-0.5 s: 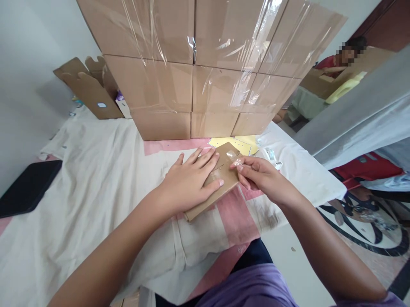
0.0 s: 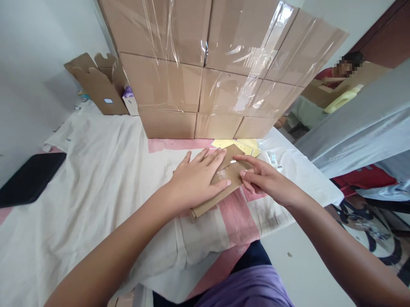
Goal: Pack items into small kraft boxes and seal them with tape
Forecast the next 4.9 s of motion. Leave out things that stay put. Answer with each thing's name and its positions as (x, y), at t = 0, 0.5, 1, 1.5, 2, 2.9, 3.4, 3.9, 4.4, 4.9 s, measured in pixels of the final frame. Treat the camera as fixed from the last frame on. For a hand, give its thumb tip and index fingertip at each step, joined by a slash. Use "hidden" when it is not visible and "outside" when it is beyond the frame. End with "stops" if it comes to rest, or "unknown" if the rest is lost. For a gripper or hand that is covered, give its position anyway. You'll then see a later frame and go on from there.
strip of clear tape: (236, 164) (233, 151) (231, 156) (234, 157) (234, 149) (228, 149) (229, 155) (231, 151) (229, 151) (230, 157)
right hand: (238, 172)/(231, 158) (232, 156)/(228, 137) (230, 161)/(225, 146) (236, 163)/(227, 147) (238, 158)/(229, 138) (233, 155)/(223, 139) (234, 161)/(221, 149) (237, 158)/(225, 144) (235, 156)/(223, 143) (236, 164)/(223, 147)

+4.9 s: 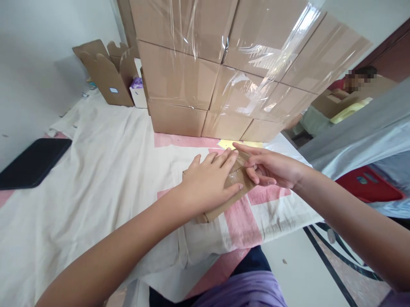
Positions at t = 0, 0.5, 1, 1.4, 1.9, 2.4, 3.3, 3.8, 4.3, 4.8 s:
strip of clear tape: (241, 159) (242, 161) (242, 161) (244, 151) (240, 147) (239, 151) (242, 161) (241, 161) (243, 162) (247, 165)
right hand: (248, 167)/(233, 148) (249, 167)/(234, 150) (250, 168)/(235, 150) (251, 160)/(237, 142) (248, 156)/(234, 138) (245, 157)/(232, 141) (251, 166)/(235, 150) (249, 166)/(234, 150) (248, 168)/(237, 151) (254, 176)/(246, 155)

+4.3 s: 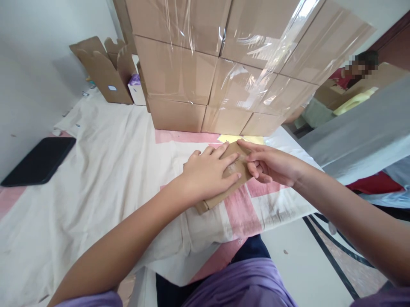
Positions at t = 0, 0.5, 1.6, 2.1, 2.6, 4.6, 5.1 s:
small closed kraft box: (220, 175) (222, 177) (230, 168) (245, 153) (246, 148) hidden (300, 125)
right hand: (247, 161)/(236, 144) (253, 168)/(245, 148) (265, 189)/(248, 172) (265, 183)/(248, 164) (259, 184)/(246, 162) unknown

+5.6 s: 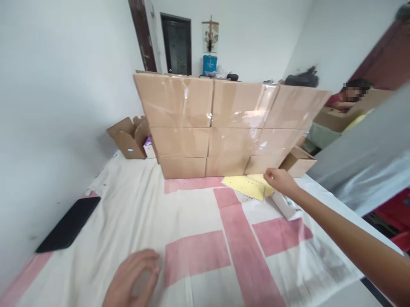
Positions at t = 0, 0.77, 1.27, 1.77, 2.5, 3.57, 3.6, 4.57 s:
kraft box with notched flaps: (131, 139) (131, 133) (128, 136) (62, 154) (180, 212) (235, 237) (237, 238) hidden
purple tissue pack: (148, 142) (145, 137) (142, 140) (110, 158) (238, 229) (239, 257) (234, 257) (236, 252)
left hand: (147, 260)/(146, 261) (142, 150)/(115, 145) (141, 152)/(114, 146) (107, 185)/(51, 180) (176, 258)/(153, 231) unknown
right hand: (265, 176)/(265, 179) (141, 149)/(150, 137) (145, 147)/(141, 147) (115, 182)/(107, 185) (250, 244)/(246, 230) (251, 248)/(215, 227) (246, 248)/(211, 233) (326, 246)/(313, 219)

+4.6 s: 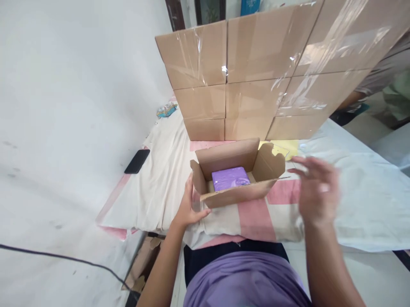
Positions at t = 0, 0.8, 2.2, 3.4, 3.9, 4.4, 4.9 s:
kraft box with notched flaps: hidden (236, 178) (253, 175) (248, 173) (251, 169) (254, 168) (250, 174)
white label with blue border: hidden hidden (217, 175) (258, 151) stops
right hand: (314, 181)/(309, 158) (266, 172)/(262, 155) (292, 172)/(280, 162) (278, 180)/(266, 166) (277, 181)/(267, 166) (284, 178)/(272, 165) (285, 178)/(273, 164)

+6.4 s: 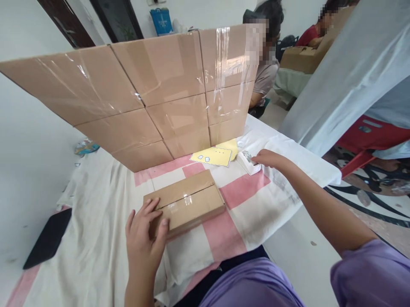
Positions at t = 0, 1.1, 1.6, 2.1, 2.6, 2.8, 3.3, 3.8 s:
right hand: (253, 162)/(259, 162) (253, 163)/(257, 160) (260, 161)/(262, 167) (257, 163)/(256, 171) stops

